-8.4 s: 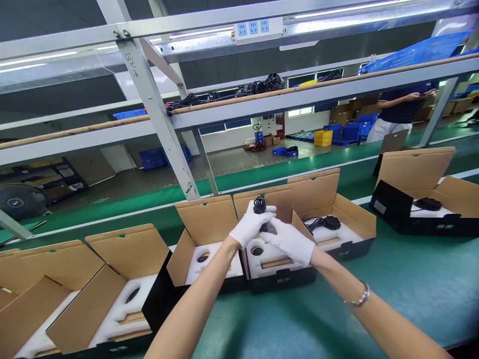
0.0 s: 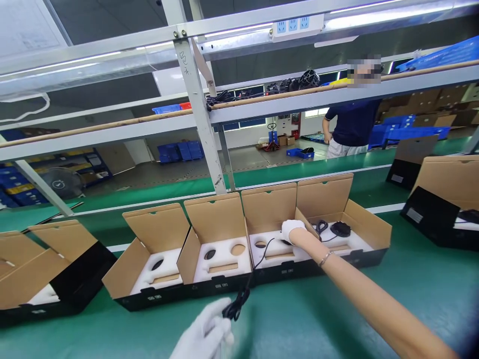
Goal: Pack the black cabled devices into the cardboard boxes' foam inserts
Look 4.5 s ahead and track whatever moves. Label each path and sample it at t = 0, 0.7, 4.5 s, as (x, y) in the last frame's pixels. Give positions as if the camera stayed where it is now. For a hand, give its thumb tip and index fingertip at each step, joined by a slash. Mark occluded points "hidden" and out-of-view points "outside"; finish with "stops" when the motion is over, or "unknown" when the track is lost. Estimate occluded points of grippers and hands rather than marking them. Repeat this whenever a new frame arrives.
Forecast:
black round device with cable: (287, 240) (290, 238) (342, 227)
left hand: (230, 314)/(228, 302) (245, 217)/(253, 208) unknown
right hand: (281, 237)/(286, 233) (274, 229)/(274, 224) unknown

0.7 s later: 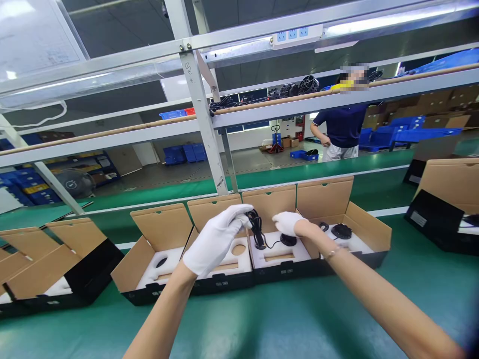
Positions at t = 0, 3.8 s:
black round device with cable: (288, 238) (343, 229)

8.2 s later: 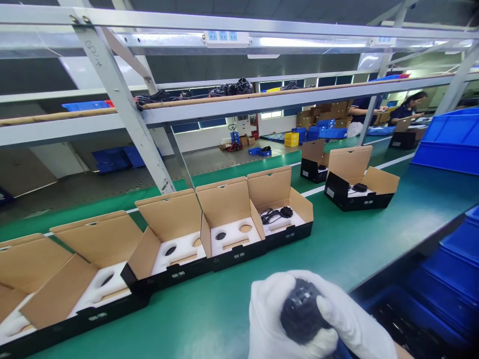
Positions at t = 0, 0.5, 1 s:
black round device with cable: (302, 311) (252, 230) (239, 229)
left hand: (327, 323)/(295, 280) (237, 264)/(272, 274) unknown
right hand: (320, 302)/(288, 273) (242, 243)/(234, 223) (235, 222)/(237, 218)

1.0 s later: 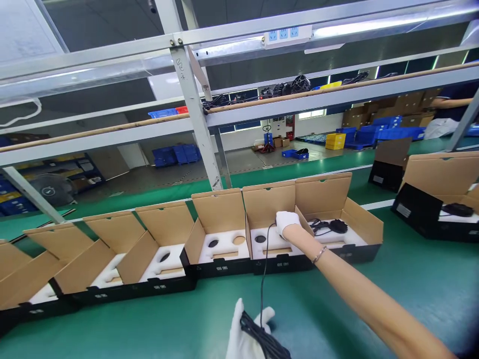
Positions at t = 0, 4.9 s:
black round device with cable: (283, 235) (318, 222)

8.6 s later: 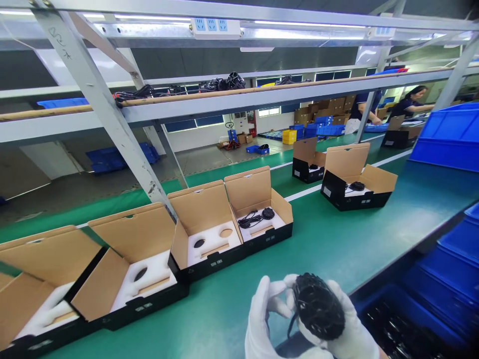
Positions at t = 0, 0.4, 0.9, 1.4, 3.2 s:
black round device with cable: (318, 306) (280, 313) (215, 225) (220, 235) (219, 229)
right hand: (319, 287)/(285, 282) (298, 297)/(277, 278) (208, 237)/(205, 213) (217, 234)/(222, 230) (207, 210)/(215, 212)

